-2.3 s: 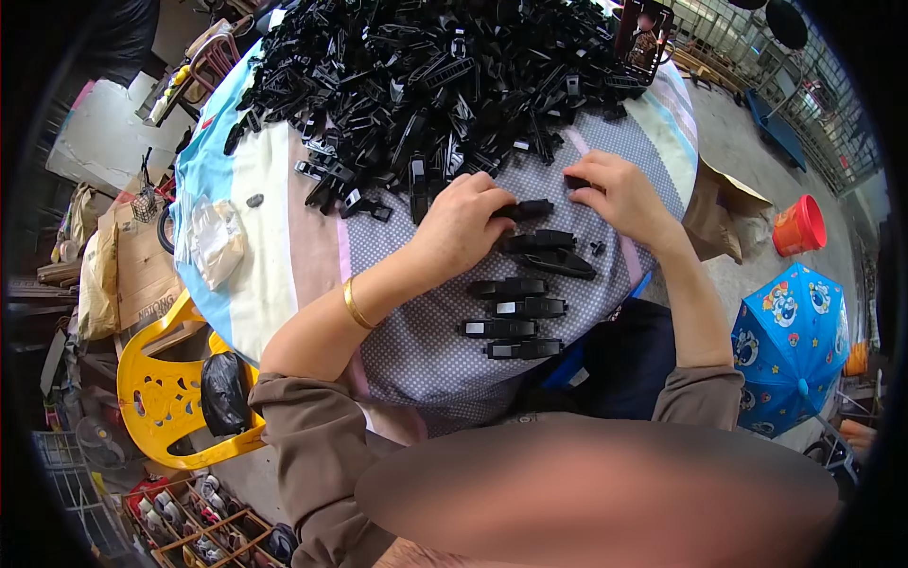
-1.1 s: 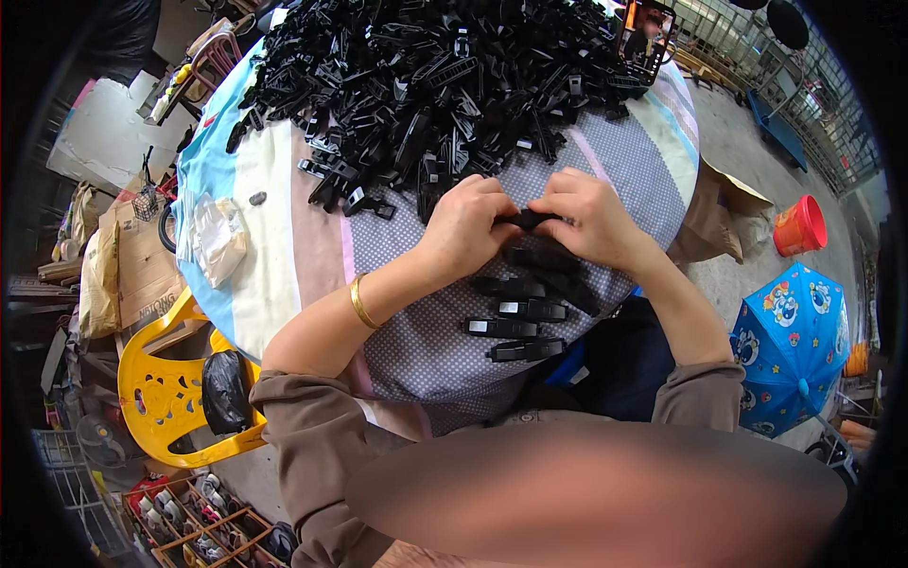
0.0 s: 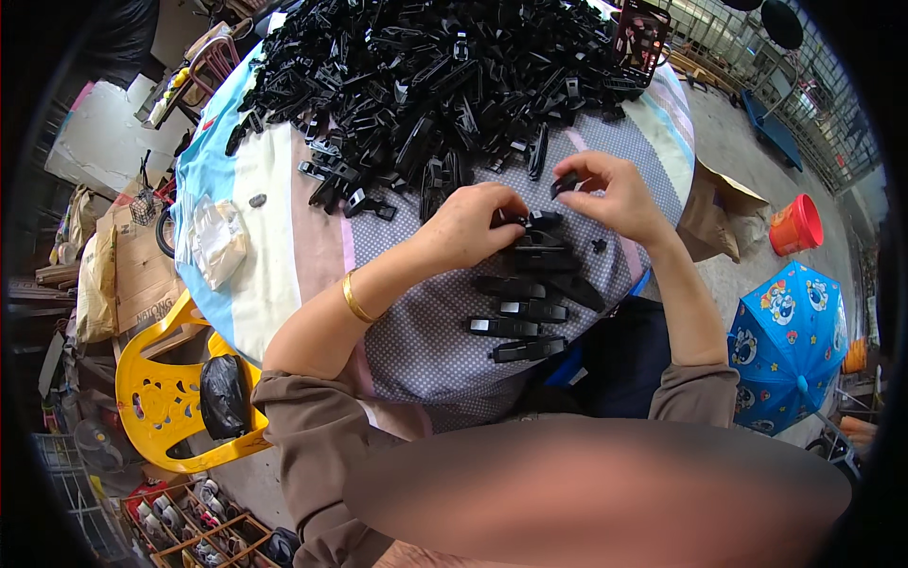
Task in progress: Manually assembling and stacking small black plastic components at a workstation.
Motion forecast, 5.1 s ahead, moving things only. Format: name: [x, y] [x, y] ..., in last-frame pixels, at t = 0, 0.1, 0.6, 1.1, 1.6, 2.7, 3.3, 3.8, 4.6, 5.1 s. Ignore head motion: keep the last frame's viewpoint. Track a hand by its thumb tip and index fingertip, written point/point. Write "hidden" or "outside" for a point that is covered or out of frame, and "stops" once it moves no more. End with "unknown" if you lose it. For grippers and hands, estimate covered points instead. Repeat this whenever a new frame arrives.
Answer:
black plastic clip body: [522, 220] [523, 223] [506, 207] [519, 221] [529, 225] [537, 280] stops
black plastic clip body: hidden hidden hidden hidden hidden hidden [517, 219] [539, 251] [538, 267] [538, 267]
black plastic clip body: [538, 152] [538, 152] [538, 152] [538, 152] [538, 152] [538, 152] [538, 152] [568, 165] [519, 203] [516, 206]
small black plastic cap: [566, 183] [567, 202] [548, 235] [549, 215] [557, 223] hidden hidden hidden hidden hidden
small black plastic cap: hidden hidden hidden hidden hidden hidden hidden hidden [548, 141] [553, 182]
left hand: [511, 227]/[519, 206] [512, 234]/[522, 213] [488, 208]/[504, 183] [508, 230]/[509, 211] [519, 236]/[516, 219] [442, 189]/[445, 171] [498, 224]/[501, 206] [518, 253]/[516, 237] [518, 233]/[514, 218] [501, 219]/[508, 197]
right hand: [569, 199]/[562, 175] [566, 214]/[560, 194] [546, 251]/[536, 229] [557, 228]/[551, 210] [546, 235]/[544, 219] [539, 218]/[531, 196] [553, 223]/[550, 201] [578, 182]/[572, 164] [548, 158]/[542, 136] [562, 177]/[549, 169]

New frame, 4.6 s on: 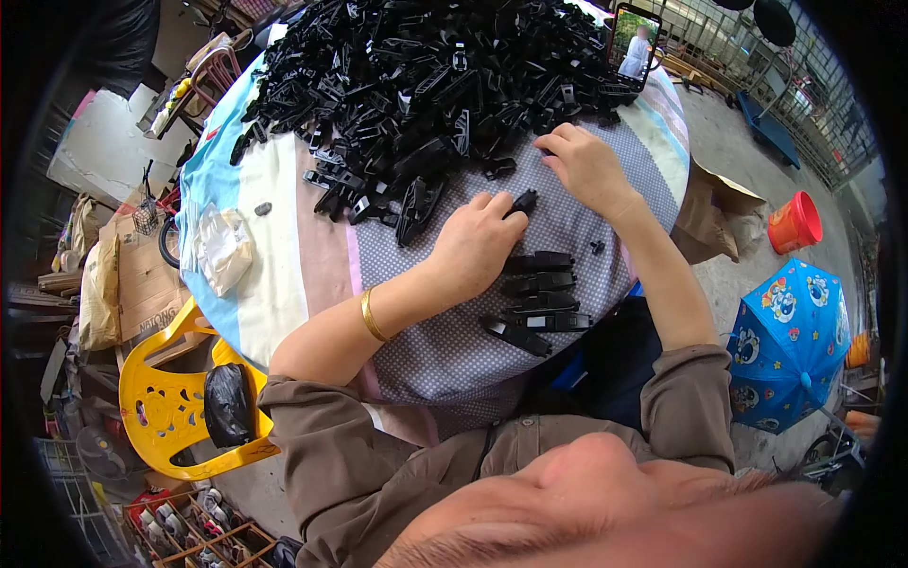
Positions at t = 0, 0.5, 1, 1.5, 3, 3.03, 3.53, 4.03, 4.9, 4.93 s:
black plastic clip body: [519, 207] [517, 210] [521, 213] [520, 210] [532, 261] [532, 261] [532, 261] [532, 261] hidden hidden
black plastic clip body: hidden hidden hidden hidden [504, 223] [506, 227] [505, 229] [513, 250] [515, 282] [515, 282]
small black plastic cap: [546, 148] [552, 187] [550, 206] [542, 202] hidden hidden hidden hidden hidden hidden
small black plastic cap: hidden hidden hidden hidden [542, 195] [544, 195] [533, 221] hidden hidden hidden
left hand: [519, 237]/[515, 223] [502, 224]/[509, 202] [505, 227]/[515, 205] [502, 220]/[500, 200] [498, 236]/[487, 211] [497, 241]/[488, 215] [487, 242]/[478, 225] [495, 263]/[489, 245] [453, 235]/[459, 207] [455, 234]/[463, 209]
right hand: [547, 164]/[541, 143] [561, 182]/[548, 174] [549, 216]/[542, 193] [543, 216]/[537, 196] [546, 197]/[546, 183] [549, 198]/[547, 181] [543, 227]/[541, 212] [537, 225]/[528, 210] [502, 200]/[508, 188] [499, 206]/[504, 194]

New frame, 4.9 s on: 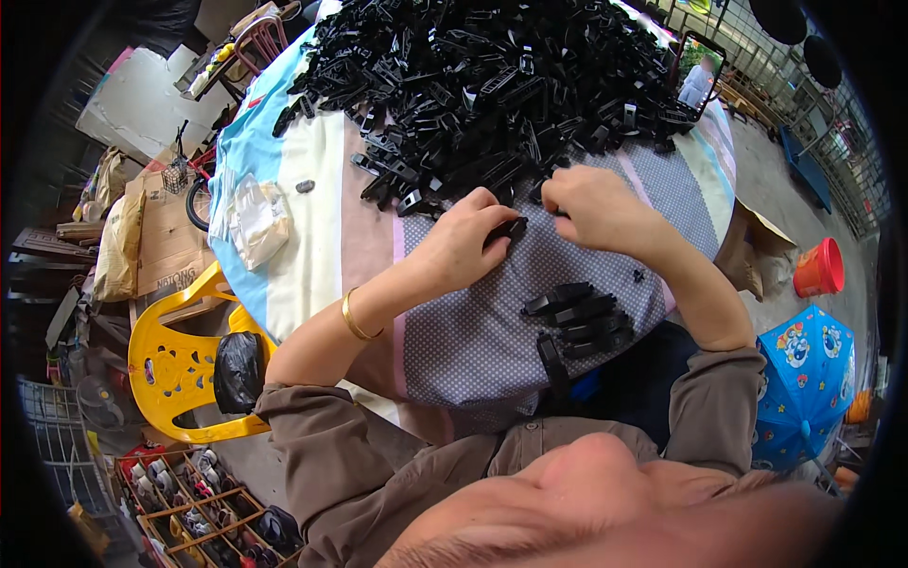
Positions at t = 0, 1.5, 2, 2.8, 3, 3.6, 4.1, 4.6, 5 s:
black plastic clip body: [504, 231] [486, 233] [512, 257] stops
black plastic clip body: hidden hidden [488, 180] [506, 238] [505, 236] [503, 237] [496, 237] [513, 262] [513, 262]
small black plastic cap: hidden hidden hidden [595, 154] [594, 142] [535, 203] [523, 229] hidden hidden
small black plastic cap: hidden hidden hidden hidden hidden hidden hidden [565, 218] [538, 209]
left hand: [503, 241]/[514, 216] [483, 251]/[477, 233] [479, 208]/[475, 179] [496, 251]/[494, 233] [493, 249]/[491, 231] [491, 248]/[490, 230] [484, 250]/[479, 235] [492, 229]/[493, 203] [495, 246]/[515, 215]
right hand: [549, 218]/[555, 206] [524, 245]/[519, 220] [578, 162]/[568, 153] [604, 160]/[601, 143] [600, 150]/[596, 132] [541, 216]/[535, 191] [540, 238]/[530, 220] [559, 247]/[568, 211] [539, 223]/[533, 199]

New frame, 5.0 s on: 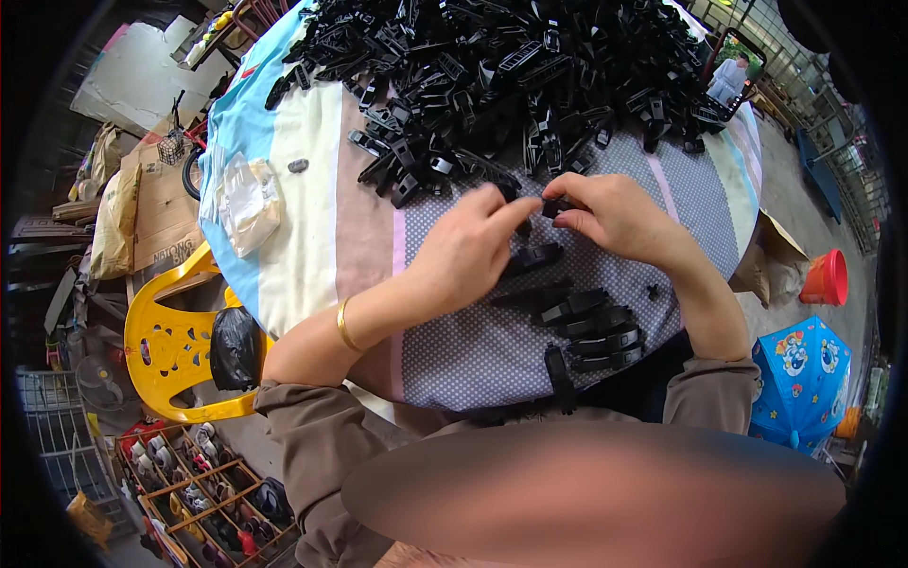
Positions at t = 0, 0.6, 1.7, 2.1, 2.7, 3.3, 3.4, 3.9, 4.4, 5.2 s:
black plastic clip body: [516, 213] [502, 228] [547, 276] [547, 276] [547, 276] [547, 276] [547, 276] [547, 276] [547, 276] hidden
black plastic clip body: hidden hidden [534, 218] [521, 243] [514, 226] [521, 235] [523, 247] [540, 257] stops
black plastic clip body: hidden hidden hidden hidden [563, 179] [563, 179] [563, 179] [571, 179] [508, 200] [502, 232]
small black plastic cap: [556, 206] [536, 224] hidden hidden hidden hidden hidden hidden hidden hidden
small black plastic cap: hidden hidden hidden [614, 140] [548, 221] [541, 232] hidden hidden hidden hidden
small black plastic cap: hidden hidden hidden hidden hidden hidden hidden [614, 134] [585, 157] [536, 229]
left hand: [506, 243]/[530, 211] [490, 238]/[485, 220] [498, 230]/[548, 215] [494, 238]/[518, 222] [506, 239]/[509, 218] [517, 246]/[516, 226] [519, 251]/[514, 232] [564, 212]/[569, 171] [489, 214]/[494, 187] [490, 240]/[490, 221]
right hand: [556, 221]/[551, 194] [553, 236]/[548, 214] [604, 140]/[614, 125] [608, 142]/[612, 134] [545, 231]/[542, 213] [542, 243]/[539, 224] [550, 232]/[549, 216] [617, 141]/[629, 125] [582, 166]/[575, 134] [544, 242]/[523, 217]

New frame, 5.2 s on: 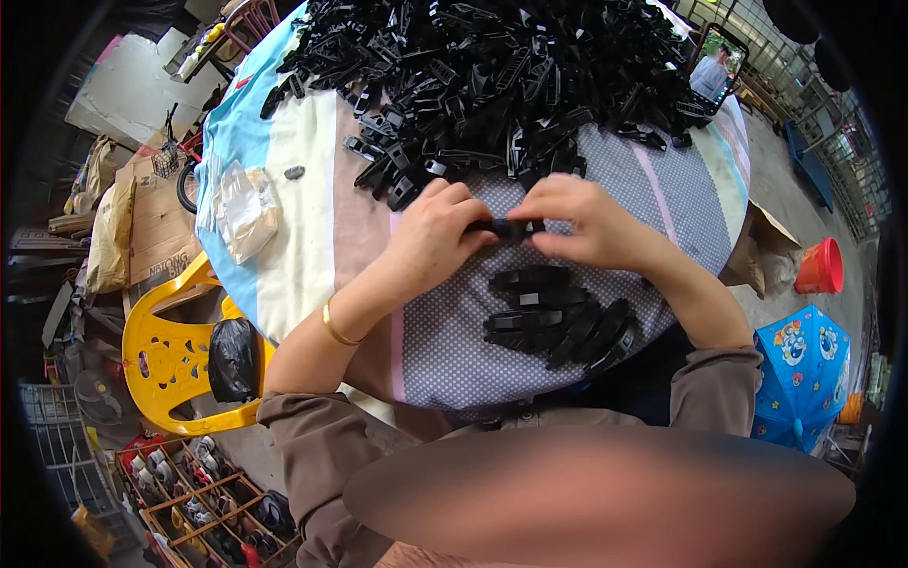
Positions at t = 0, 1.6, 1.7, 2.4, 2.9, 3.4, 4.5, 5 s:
black plastic clip body: [497, 229] [520, 269] stops
black plastic clip body: hidden [495, 225] [495, 227] [501, 236] [504, 245] [499, 238] [508, 234] [511, 252]
small black plastic cap: hidden hidden hidden [542, 219] [545, 250] [546, 239] [535, 226] hidden
left hand: [484, 240]/[484, 220] [482, 237]/[476, 220] [483, 244]/[477, 226] [484, 239]/[487, 218] [486, 251]/[488, 231] [490, 250]/[484, 232] [490, 248]/[485, 229] [496, 259]/[491, 231]
right hand: [538, 239]/[516, 215] [538, 231]/[510, 220] [536, 239]/[509, 229] [531, 233]/[524, 210] [566, 247]/[541, 236] [557, 252]/[541, 230] [545, 238]/[535, 216] [536, 261]/[528, 244]

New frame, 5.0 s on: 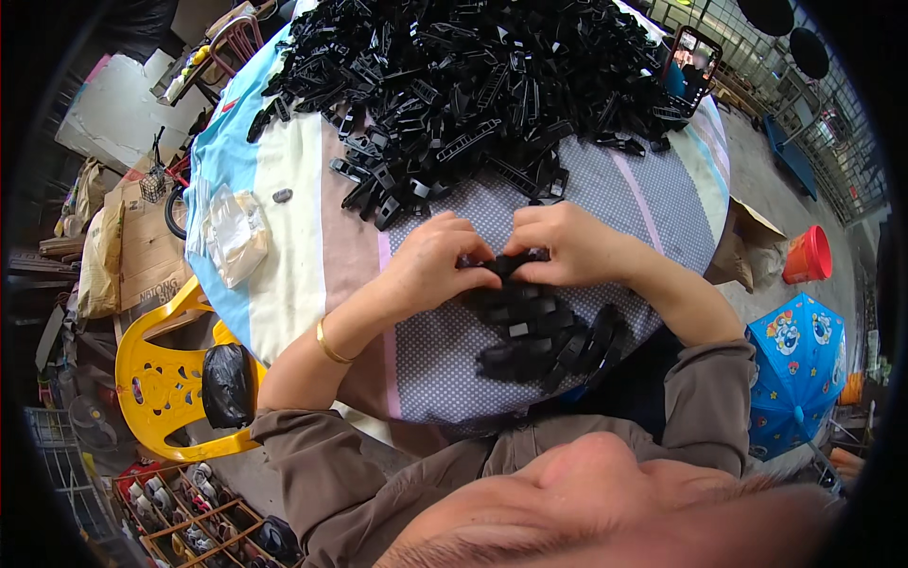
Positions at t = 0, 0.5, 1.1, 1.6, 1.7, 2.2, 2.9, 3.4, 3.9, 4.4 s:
black plastic clip body: hidden hidden [402, 188] [436, 198] [469, 235] [480, 248] [496, 231] [473, 284] hidden hidden
black plastic clip body: hidden hidden hidden hidden hidden hidden hidden [457, 245] [480, 248] [491, 261]
small black plastic cap: hidden hidden [503, 227] [529, 231] [529, 221] [514, 243] hidden hidden hidden hidden
left hand: [486, 272]/[479, 245] [407, 223]/[383, 163] [405, 215]/[389, 157] [421, 207]/[422, 185] [461, 246]/[465, 220] [465, 259]/[460, 238] [497, 252]/[491, 227] [481, 245]/[461, 228] [480, 264]/[482, 239] [478, 269]/[490, 244]
right hand: [525, 272]/[516, 256] [487, 230]/[468, 197] [502, 239]/[485, 216] [534, 244]/[528, 225] [536, 233]/[531, 214] [524, 255]/[515, 233] [514, 237]/[511, 212] [553, 208]/[552, 179] [513, 243]/[505, 215] [524, 233]/[508, 205]

